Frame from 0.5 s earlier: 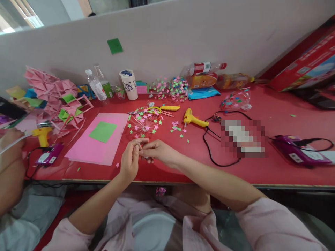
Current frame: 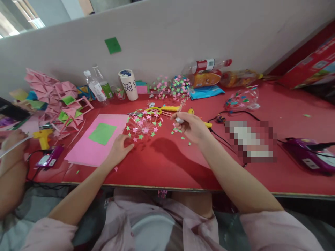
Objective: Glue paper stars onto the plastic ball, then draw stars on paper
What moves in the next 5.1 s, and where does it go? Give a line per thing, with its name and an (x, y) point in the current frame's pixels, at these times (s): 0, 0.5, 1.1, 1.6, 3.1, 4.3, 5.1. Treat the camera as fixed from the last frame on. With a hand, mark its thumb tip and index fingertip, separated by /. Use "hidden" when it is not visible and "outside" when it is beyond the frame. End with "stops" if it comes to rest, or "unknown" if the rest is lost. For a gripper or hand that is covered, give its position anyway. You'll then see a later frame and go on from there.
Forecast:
clear plastic ball with paper stars: (144, 125) (146, 120) (134, 113) (142, 114) (138, 115) (137, 116) (140, 113)
left hand: (134, 143)/(132, 140) (142, 118)/(143, 117) (139, 123)/(143, 123) (145, 127)/(148, 127) (144, 125)/(146, 126) (142, 124)/(145, 125) (146, 124)/(148, 125)
right hand: (176, 113)/(174, 117) (161, 118)/(160, 119) (149, 137)/(149, 144) (148, 134)/(150, 136) (149, 129)/(154, 129) (148, 132)/(149, 132) (151, 132)/(154, 130)

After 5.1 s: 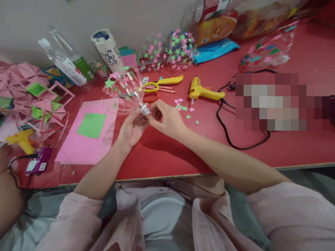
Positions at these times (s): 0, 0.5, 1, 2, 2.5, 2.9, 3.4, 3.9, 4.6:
clear plastic ball with paper stars: (128, 91) (116, 88) (111, 72) (128, 71) (129, 76) (137, 78) (138, 66) (141, 63) (136, 59)
left hand: (141, 107)/(144, 107) (129, 99)/(128, 100) (117, 72)/(118, 74) (124, 69)/(125, 71) (123, 72)/(126, 73) (127, 74)/(129, 75) (128, 80)/(125, 70) (128, 75)/(128, 75) (140, 74)/(139, 78)
right hand: (149, 116)/(152, 113) (157, 113)/(155, 113) (154, 89)/(152, 89) (137, 78)/(138, 74) (157, 77)/(158, 77) (136, 58)/(136, 62) (143, 55)/(138, 52) (146, 58)/(148, 47) (162, 99)/(159, 102)

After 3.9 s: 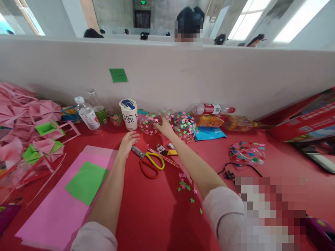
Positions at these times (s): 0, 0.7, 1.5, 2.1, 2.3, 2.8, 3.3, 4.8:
green paper square: (87, 182) (87, 182) (86, 178) (106, 173) (142, 207) (151, 212) (139, 211) (148, 223)
small pink paper sheet: hidden hidden hidden (127, 159) (159, 193) (132, 234) stops
left hand: (136, 134)/(136, 132) (150, 146)/(148, 148) (96, 190)/(89, 187) (91, 198)/(100, 183) (120, 219)/(135, 213) (139, 200)/(141, 192) (128, 201)/(134, 189) (138, 205)/(145, 192)
right hand: (155, 124)/(158, 115) (166, 177)/(162, 176) (156, 201)/(154, 199) (154, 202)/(149, 197) (162, 195)/(154, 190) (163, 201)/(158, 199) (166, 197)/(163, 192) (176, 190)/(173, 186)

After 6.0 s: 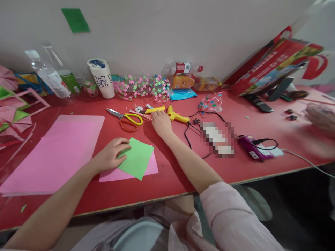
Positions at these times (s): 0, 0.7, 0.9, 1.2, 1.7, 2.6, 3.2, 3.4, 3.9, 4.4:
green paper square: (136, 158) (138, 156) (139, 149) (137, 149) (136, 147) (140, 152) (145, 152) stops
small pink paper sheet: (121, 172) (121, 172) (121, 172) (121, 172) (127, 161) (121, 161) (121, 151) stops
pink patterned pencil: (147, 116) (162, 125) (171, 132) (153, 150) (148, 152) (159, 151) (151, 152) (160, 148) (153, 132) (150, 132)
left hand: (125, 155)/(131, 149) (125, 167)/(131, 147) (126, 156)/(129, 142) (127, 159)/(130, 141) (124, 151)/(130, 138) (126, 144)/(127, 143) (136, 153)/(139, 152) (141, 161)/(142, 154) stops
right hand: (153, 117)/(151, 116) (145, 132)/(149, 132) (150, 131)/(150, 131) (142, 143)/(144, 135) (143, 144)/(142, 136) (149, 139)/(146, 136) (146, 137)/(142, 140) (144, 133)/(146, 137) (138, 138)/(139, 138) (139, 141)/(141, 141)

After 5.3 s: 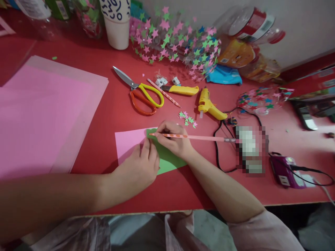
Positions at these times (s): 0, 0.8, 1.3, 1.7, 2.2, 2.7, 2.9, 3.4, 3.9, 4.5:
pink patterned pencil: (193, 137) (205, 89) (170, 89) (176, 94) stops
pink patterned pencil: (164, 93) (164, 93) (164, 93) (164, 93) (205, 112) (183, 133) (187, 140) (185, 134) (184, 131) (183, 130)
left hand: (153, 161)/(155, 148) (154, 160)/(154, 147) (155, 160)/(154, 145) (155, 160)/(154, 145) (153, 158)/(153, 147) (152, 160)/(155, 146) (153, 161)/(154, 147) (156, 161)/(153, 148) (149, 155)/(152, 146) (148, 148)/(151, 139)
right hand: (155, 132)/(159, 136) (173, 114)/(172, 122) (185, 98)/(184, 92) (178, 97)/(176, 95) (184, 120)/(183, 118) (155, 132)/(158, 135) (157, 135)/(158, 136) (157, 134)/(159, 136) (155, 131)/(159, 133) (156, 131)/(160, 131)

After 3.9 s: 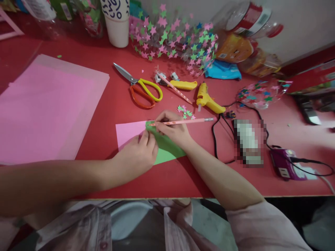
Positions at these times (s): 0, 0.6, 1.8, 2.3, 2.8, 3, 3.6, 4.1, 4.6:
left hand: (148, 146)/(152, 138) (148, 139)/(151, 132) stops

